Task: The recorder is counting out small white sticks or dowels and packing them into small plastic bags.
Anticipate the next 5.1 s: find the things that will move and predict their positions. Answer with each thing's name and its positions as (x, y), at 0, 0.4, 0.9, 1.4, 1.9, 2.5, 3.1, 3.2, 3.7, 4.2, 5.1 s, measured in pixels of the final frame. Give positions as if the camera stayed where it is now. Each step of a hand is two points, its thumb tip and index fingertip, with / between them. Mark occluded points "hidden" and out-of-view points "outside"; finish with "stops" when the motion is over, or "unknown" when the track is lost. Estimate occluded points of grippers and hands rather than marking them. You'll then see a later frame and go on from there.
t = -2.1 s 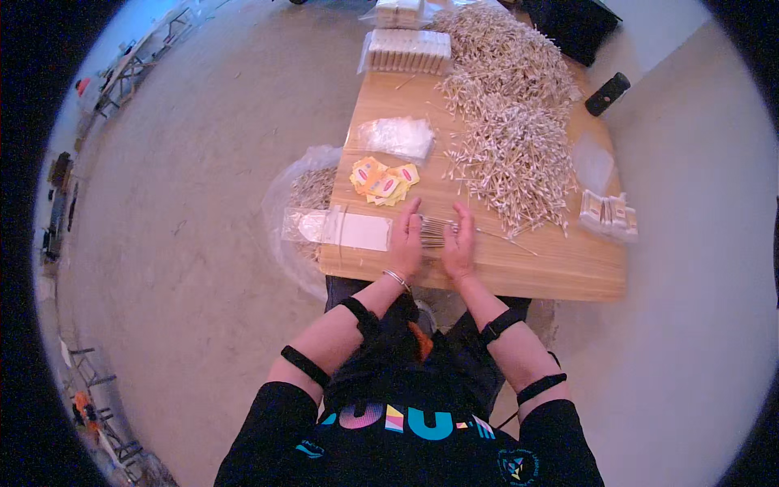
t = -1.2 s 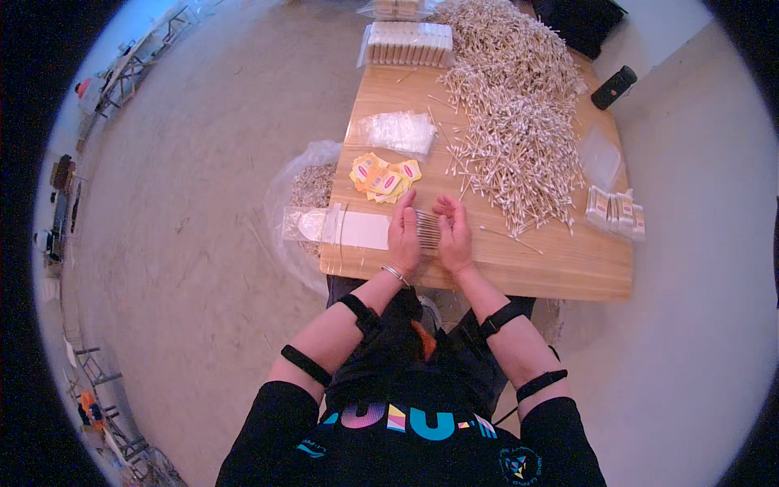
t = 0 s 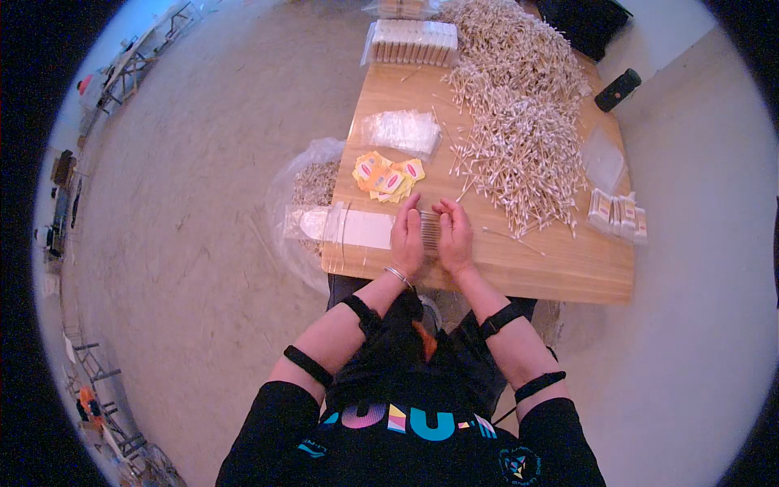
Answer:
left hand: (411, 209)/(415, 196) (414, 208)/(419, 195) (415, 206)/(424, 196) (407, 204)/(419, 196) (418, 212)/(422, 198) (432, 280)/(431, 242) (436, 277)/(430, 237) (438, 275)/(430, 236) (442, 266)/(430, 230) (436, 257)/(428, 223) (426, 247)/(423, 222)
right hand: (445, 216)/(442, 201) (452, 215)/(449, 199) (431, 256)/(451, 217) unknown

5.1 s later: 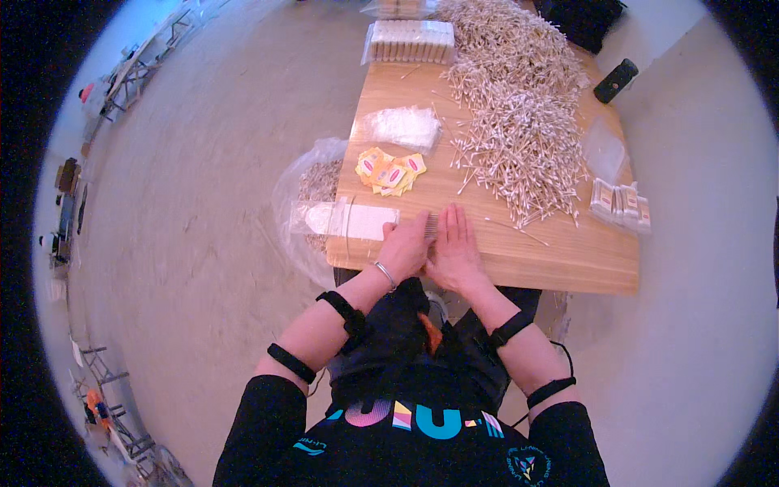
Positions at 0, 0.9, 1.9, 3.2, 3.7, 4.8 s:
bunch of cotton swabs: (435, 226) (376, 225) (340, 221) stops
yellow paper label: hidden hidden hidden (403, 175) (408, 173) (334, 218)
small clear plastic bag: (312, 218) (312, 218) (328, 222) (334, 221) stops
left hand: (428, 240)/(425, 215) (361, 208)/(369, 196) (327, 235)/(333, 199) (327, 205)/(323, 218) stops
right hand: (425, 251)/(447, 210) (372, 253)/(391, 212) (337, 244)/(361, 205) (398, 182)/(414, 164) (416, 169)/(420, 171) (347, 211)/(354, 208)

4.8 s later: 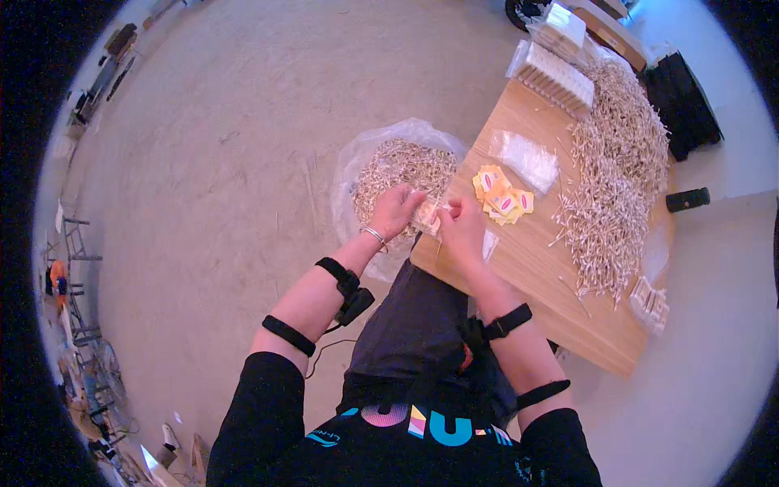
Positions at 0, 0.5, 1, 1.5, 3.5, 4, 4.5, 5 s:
left hand: (422, 195)/(410, 204) (424, 194)/(411, 203) (422, 194)/(411, 204) (411, 192)/(404, 196) (516, 272)/(524, 267) (521, 272)/(525, 250) (513, 275)/(525, 270) (524, 275)/(532, 256)
right hand: (441, 211)/(448, 211) (440, 223)/(447, 218) (405, 260)/(441, 224) (523, 228)/(554, 212) (568, 265)/(575, 259) (542, 279)/(566, 261) (558, 269)/(562, 268) (554, 274)/(561, 264)

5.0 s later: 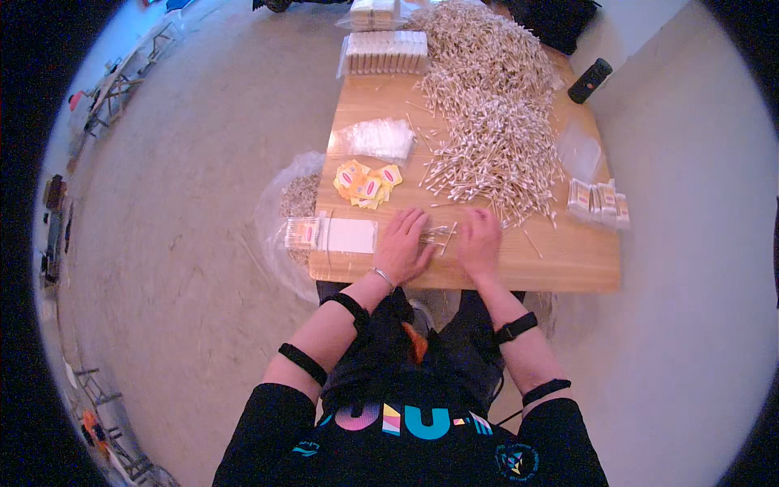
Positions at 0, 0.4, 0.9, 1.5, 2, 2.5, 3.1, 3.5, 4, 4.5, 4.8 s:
bunch of cotton swabs: (433, 235) (440, 238) (436, 236) (436, 236) (433, 230) (430, 232) (414, 235) stops
left hand: (430, 241)/(428, 220) (432, 247)/(437, 236) (429, 243)/(433, 219) (430, 244)/(430, 225) (430, 244)/(425, 212) (426, 240)/(426, 213) (396, 217)/(399, 201) (390, 212)/(392, 199) (397, 217)/(401, 204) (390, 207)/(400, 196) (394, 208)/(404, 197)
right hand: (464, 226)/(467, 213) (485, 232)/(489, 227) (454, 236)/(455, 224) (470, 221)/(472, 209) (448, 223)/(449, 214) (442, 231)/(453, 205) (408, 254)/(426, 214) (417, 253)/(433, 218) (434, 231)/(446, 206) (423, 251)/(436, 213) (434, 232)/(443, 206)

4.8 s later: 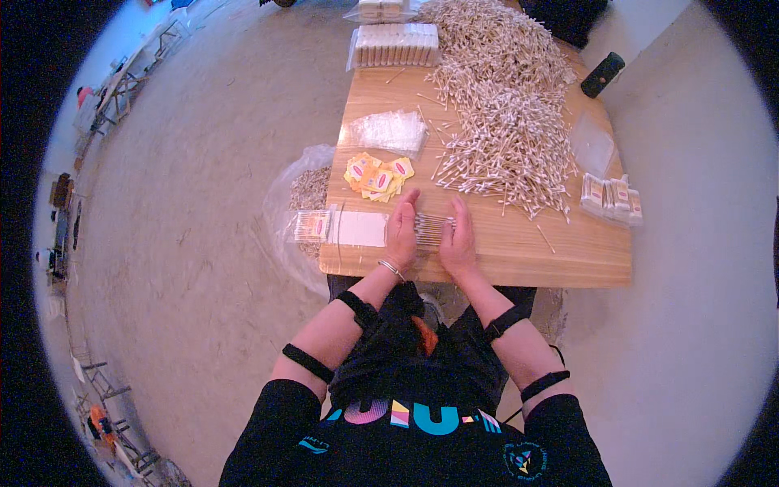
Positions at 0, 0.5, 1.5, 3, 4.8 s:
left hand: (405, 201)/(414, 190) (404, 204)/(414, 193) (405, 207)/(413, 195) (400, 208)/(412, 199) (429, 269)/(422, 234)
right hand: (445, 226)/(454, 199) (422, 252)/(438, 214) (442, 219)/(453, 192) (418, 256)/(440, 213) unknown

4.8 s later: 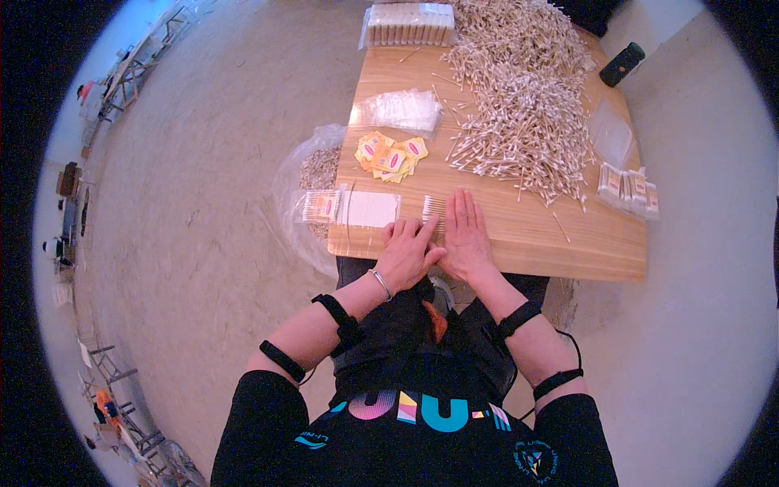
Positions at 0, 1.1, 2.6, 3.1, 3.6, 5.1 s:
bunch of cotton swabs: (320, 206) (320, 206) (320, 206) (320, 206) (320, 206) (336, 208)
bunch of cotton swabs: (438, 212) (439, 214) (435, 216) (427, 218) (384, 206) (351, 205)
small clear plastic bag: (318, 206) (318, 206) (318, 206) (318, 206) (318, 206) (334, 208)
single cotton swab: hidden hidden (438, 195) (449, 183) stops
left hand: (441, 253)/(435, 217) (444, 243)/(437, 208) (432, 197)/(428, 189) (416, 203)/(420, 187) (371, 189)/(379, 177) (323, 190)/(336, 183)

